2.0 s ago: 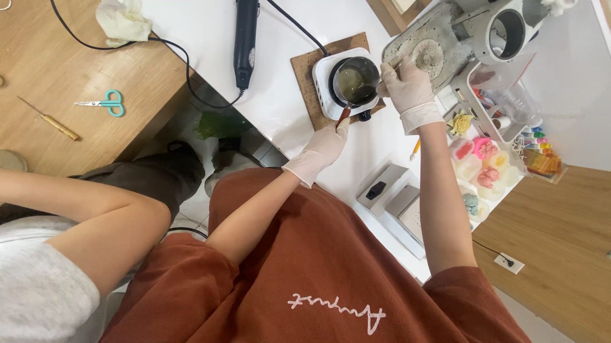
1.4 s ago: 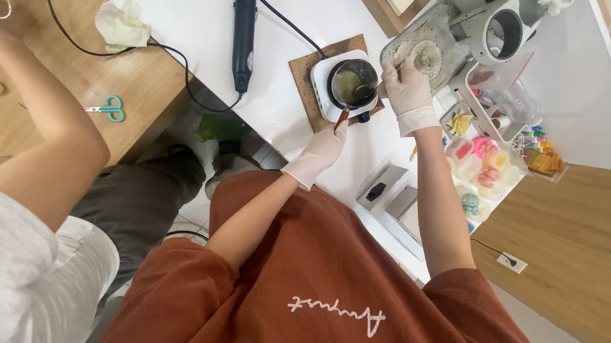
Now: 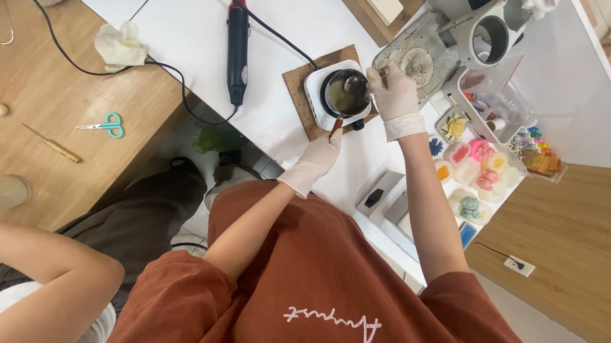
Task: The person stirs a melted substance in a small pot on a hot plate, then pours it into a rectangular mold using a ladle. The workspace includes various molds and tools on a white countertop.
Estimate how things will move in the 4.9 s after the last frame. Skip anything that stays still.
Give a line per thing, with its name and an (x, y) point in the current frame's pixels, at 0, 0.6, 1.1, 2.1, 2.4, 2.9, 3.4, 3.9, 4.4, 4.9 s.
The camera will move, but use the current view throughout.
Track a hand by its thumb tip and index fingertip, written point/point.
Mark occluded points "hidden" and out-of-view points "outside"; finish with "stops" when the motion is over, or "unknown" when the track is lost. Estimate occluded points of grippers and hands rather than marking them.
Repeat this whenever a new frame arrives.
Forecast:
small metal ladle: (357, 84) (359, 85) (357, 95) (360, 83) (358, 83) (364, 96) (356, 86) (362, 89) (355, 94) (365, 88)

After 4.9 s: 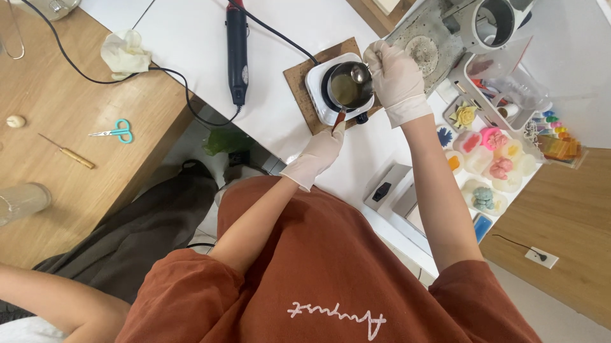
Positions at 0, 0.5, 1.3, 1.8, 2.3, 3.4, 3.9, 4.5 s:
small metal ladle: (361, 72) (352, 72) (346, 89) (352, 87) (356, 88) (358, 98) (363, 87) (363, 82)
right hand: (367, 54)/(369, 55) (368, 57)/(368, 58) (364, 74)/(364, 52) (379, 87)/(374, 66) (370, 136)/(367, 103) (386, 84)/(384, 90) (389, 62)/(387, 70) (385, 50)/(387, 59)

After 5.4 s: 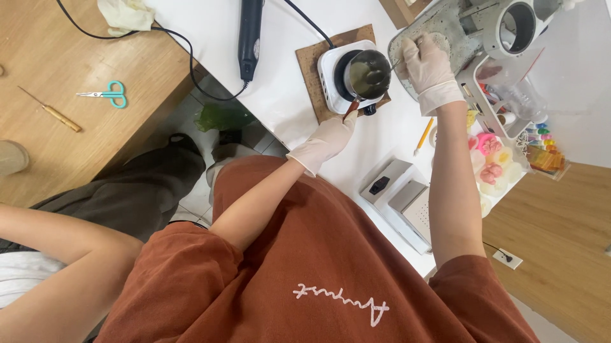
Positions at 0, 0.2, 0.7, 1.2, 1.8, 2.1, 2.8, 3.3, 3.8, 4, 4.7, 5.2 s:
small steel pot with wooden handle: (368, 75) (368, 76) (369, 78) (369, 83) (370, 84) (368, 86) (364, 83) (373, 85) stops
small metal ladle: (378, 74) (379, 71) (381, 76) (386, 76) (382, 75) (384, 80) (382, 75) (386, 80) (388, 86) (382, 93) stops
left hand: (354, 112)/(345, 122) (355, 111)/(347, 123) (350, 118)/(348, 118) (355, 117)/(347, 124) (357, 119)/(346, 136) (353, 118)/(344, 139) stops
right hand: (407, 41)/(409, 48) (407, 40)/(410, 49) (407, 43)/(408, 53) (414, 41)/(411, 53) (402, 45)/(401, 48) (395, 50)/(395, 53) (391, 67)/(389, 65) (385, 98)/(380, 86) (395, 90)/(392, 85) (410, 80)/(401, 82) (411, 77)/(401, 81) (406, 75)/(398, 79)

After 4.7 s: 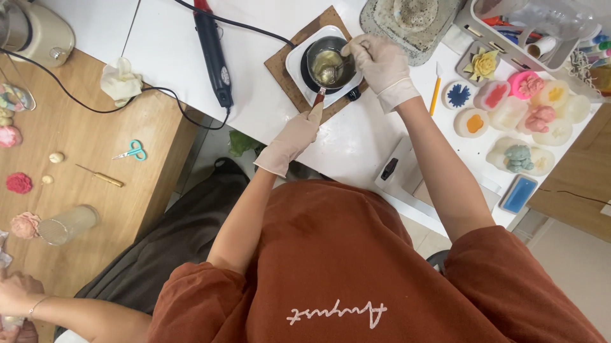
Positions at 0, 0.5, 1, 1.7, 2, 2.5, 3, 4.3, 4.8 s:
small steel pot with wooden handle: (330, 64) (330, 63) (326, 65) (379, 76) stops
small metal ladle: (331, 72) (329, 70) (329, 59) (376, 81) stops
gray rectangular mold: (486, 215) (486, 215) (486, 215) (486, 215) (486, 215) (480, 215) (524, 221) (480, 177) (471, 181)
left hand: (321, 105)/(321, 129) (321, 105)/(320, 126) (317, 107)/(317, 127) (324, 117)/(296, 107) (347, 150)/(317, 138) (481, 178)/(447, 153) (494, 194)/(462, 169) outside (474, 183)/(453, 145)
right hand: (356, 41)/(350, 48) (349, 41)/(345, 48) (349, 52)/(343, 49) (384, 83)/(403, 65) (538, 151)/(560, 137) (512, 230)/(515, 231) (571, 247)/(572, 250) (492, 207)/(500, 208) (483, 211)/(488, 212)

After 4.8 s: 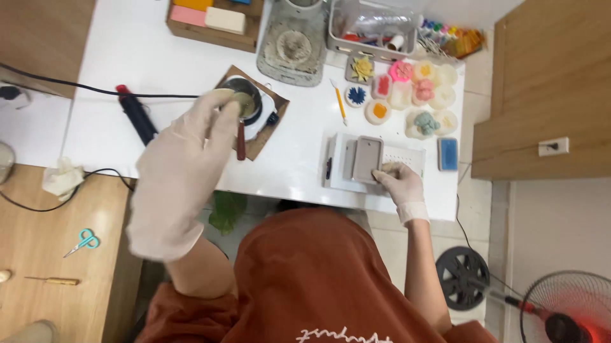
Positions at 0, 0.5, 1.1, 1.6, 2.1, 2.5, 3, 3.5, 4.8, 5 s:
small steel pot with wooden handle: (242, 101) (233, 100) (243, 112) (319, 154) (352, 182) (357, 180) (356, 177) (355, 174) (348, 176) (343, 178)
small metal ladle: (244, 108) (244, 108) (246, 117) (313, 155) (360, 174) (365, 169) (365, 171) (362, 174) (371, 175) (376, 176)
gray rectangular mold: (368, 160) (354, 180) stops
left hand: (233, 109)/(234, 101) (222, 122)/(252, 134) (238, 141)/(254, 162) (319, 187)/(330, 209) (360, 215)/(367, 232) (366, 216)/(373, 231) (367, 216)/(364, 221) (367, 212)/(362, 208) (360, 211)/(363, 220) (355, 211)/(361, 221)
right hand: (376, 174)/(383, 174) (394, 153)/(392, 152) (313, 136)/(321, 107) (342, 139)/(332, 131) (387, 175)/(380, 170) (406, 151)/(391, 154) (402, 153)/(389, 157) (395, 154)/(383, 158) (412, 148)/(399, 157) (417, 151)/(402, 160)

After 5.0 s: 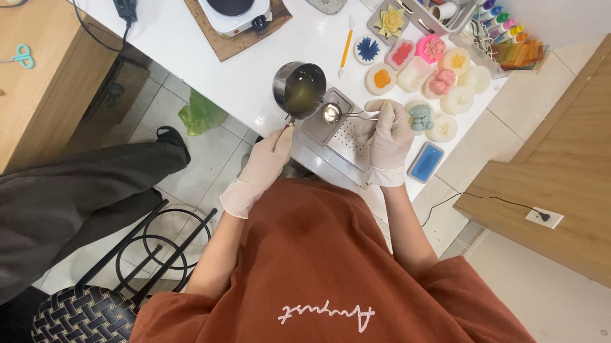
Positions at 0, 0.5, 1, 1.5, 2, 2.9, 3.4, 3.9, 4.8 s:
small steel pot with wooden handle: (299, 91) (297, 91) (296, 95) (310, 95) (310, 94) (296, 93) (297, 93) (308, 95) (301, 94)
small metal ladle: (336, 113) (342, 111) (338, 107) (317, 99) (318, 101) (332, 123) (340, 116) (321, 96) (327, 112)
right hand: (389, 105)/(370, 108) (366, 137)/(359, 128) (391, 117)/(377, 114) (349, 101)/(342, 100) (369, 93)/(354, 96) (364, 135)/(356, 132) (388, 125)/(374, 124) (347, 102)/(340, 99) (382, 110)/(364, 113)

